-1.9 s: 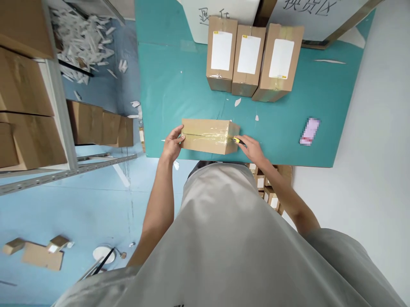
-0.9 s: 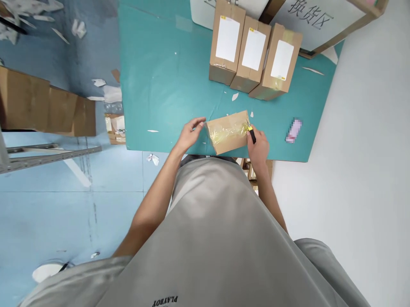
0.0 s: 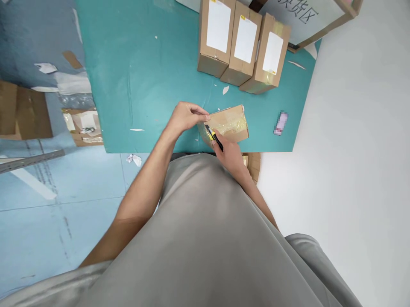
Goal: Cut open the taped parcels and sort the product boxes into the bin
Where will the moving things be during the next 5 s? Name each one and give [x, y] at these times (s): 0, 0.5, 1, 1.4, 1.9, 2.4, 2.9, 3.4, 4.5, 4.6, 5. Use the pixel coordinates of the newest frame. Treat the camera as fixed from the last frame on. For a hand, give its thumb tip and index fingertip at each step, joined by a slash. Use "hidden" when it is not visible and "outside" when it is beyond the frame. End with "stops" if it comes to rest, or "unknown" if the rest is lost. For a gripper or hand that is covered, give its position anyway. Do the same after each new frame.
yellow and black utility knife: [216, 139] [215, 139] [214, 138] [210, 136] [219, 153] [210, 139] [215, 151] [215, 150] [251, 136] [251, 134] [247, 128]
left hand: [211, 119]/[207, 116] [209, 118]/[207, 115] [210, 118]/[206, 115] [209, 118]/[205, 115] [209, 118]/[205, 117] [212, 119]/[205, 118] [210, 124]/[206, 124] [208, 124]/[206, 126] [243, 130]/[243, 121] stops
right hand: [211, 140]/[211, 129] [211, 140]/[210, 129] [211, 138]/[211, 127] [211, 138]/[208, 126] [223, 158]/[217, 145] [214, 142]/[210, 128] [220, 159]/[214, 145] [221, 159]/[214, 146] [251, 138]/[248, 130] [250, 136]/[247, 126] [250, 132]/[246, 120]

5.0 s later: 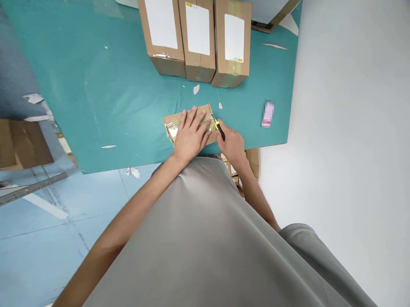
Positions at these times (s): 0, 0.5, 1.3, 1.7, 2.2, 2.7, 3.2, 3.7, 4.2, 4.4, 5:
small taped cardboard parcel: [190, 127] [192, 127] [192, 128] [197, 128] [171, 135] [188, 133] [191, 135] [190, 134] [190, 134] [190, 134] [180, 137]
yellow and black utility knife: [219, 129] [222, 137] [218, 126] [225, 149] [216, 132] [221, 126] [184, 140] [182, 139] [203, 133] [230, 129] [250, 119]
left hand: [214, 132]/[215, 120] [212, 129]/[214, 122] [212, 131]/[215, 119] [212, 130]/[217, 121] [161, 145]/[160, 127] [167, 143]/[161, 131] [175, 143]/[168, 131] [174, 142]/[169, 130] [171, 141]/[165, 128] [170, 141]/[163, 128] [158, 143]/[147, 130]
right hand: [221, 132]/[218, 119] [222, 142]/[224, 131] [215, 131]/[220, 117] [225, 156]/[227, 145] [212, 124]/[209, 128] [219, 128]/[218, 132] [184, 143]/[180, 136] [181, 141]/[180, 136] [204, 135]/[202, 136] [234, 130]/[228, 129] [245, 122]/[242, 121]

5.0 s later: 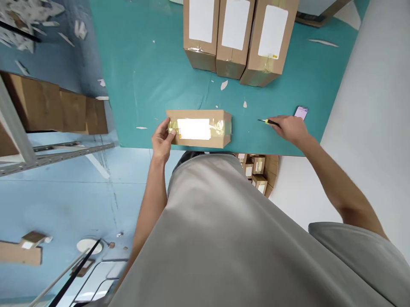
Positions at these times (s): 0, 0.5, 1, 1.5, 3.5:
small taped cardboard parcel: [199, 129] [194, 129] [215, 127] stops
yellow and black utility knife: [274, 123] [231, 136] [246, 123] [207, 140] hidden
left hand: [178, 131]/[172, 118] [168, 127]/[161, 120] [187, 114]/[192, 111] [197, 117]/[196, 113] [192, 111]/[194, 108]
right hand: [267, 124]/[265, 123] [221, 131]/[225, 135] [233, 125]/[239, 131] [197, 144]/[207, 131] unknown

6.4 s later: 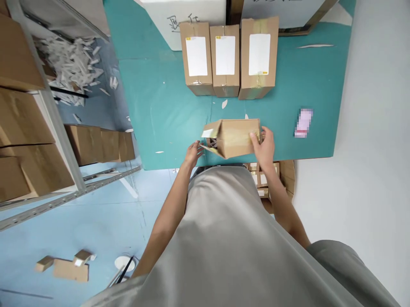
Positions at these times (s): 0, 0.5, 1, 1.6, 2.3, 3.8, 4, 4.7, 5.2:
small taped cardboard parcel: [233, 138] [230, 136] [218, 144] [218, 137] stops
large crumpled white packing paper: hidden [219, 144] [219, 144] [219, 144] [219, 144] [196, 138] [160, 139] [57, 147] hidden
left hand: [201, 139]/[201, 142] [199, 145]/[200, 129] [202, 155]/[191, 136] [210, 148]/[193, 128] [188, 147]/[194, 136] [193, 143]/[198, 136] [164, 146]/[167, 139] [99, 148]/[92, 142] [190, 142]/[194, 129]

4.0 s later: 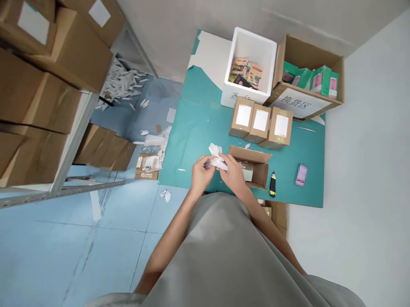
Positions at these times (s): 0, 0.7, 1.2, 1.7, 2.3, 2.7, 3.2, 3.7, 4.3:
large crumpled white packing paper: [217, 159] [112, 143] hidden hidden hidden hidden hidden hidden hidden
small crumpled white packing paper: hidden [230, 168] [235, 165] [239, 168] [238, 167] [174, 151] [152, 155] hidden hidden
green and pink product box: [247, 174] [247, 174] [247, 174] [247, 174] [247, 174] [247, 174] [247, 174] [240, 173] [235, 170]
left hand: [214, 165]/[217, 160] [138, 153]/[133, 147] [231, 166]/[237, 158] [233, 172]/[237, 165] [234, 168]/[240, 166] [166, 156]/[171, 151] [156, 156]/[144, 146] [236, 180]/[244, 173] [227, 177]/[232, 167]
right hand: [222, 167]/[216, 155] [163, 168]/[159, 158] [250, 174]/[249, 168] [245, 175]/[244, 169] [241, 168]/[238, 165] [206, 161]/[202, 156] [227, 169]/[224, 168] [247, 173]/[239, 167] [248, 176]/[242, 166]

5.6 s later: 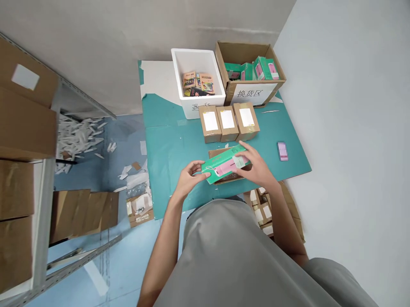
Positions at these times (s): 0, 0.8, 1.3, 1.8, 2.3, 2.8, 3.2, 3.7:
green and pink product box: [225, 165] [216, 166] [231, 184] [249, 185] [254, 189] [250, 188] [253, 190] [250, 193]
left hand: [211, 173]/[203, 164] [202, 153]/[206, 142] [229, 175]/[221, 159] [248, 177]/[233, 165] [250, 182]/[246, 168] [250, 184]/[233, 165] [249, 184]/[233, 165] [245, 190]/[232, 167]
right hand: [232, 168]/[233, 155] [225, 178]/[222, 176] [244, 194]/[237, 192] [248, 208]/[254, 193] [266, 206]/[257, 202] [263, 216]/[266, 196] [261, 212]/[261, 200] [264, 209]/[257, 205]

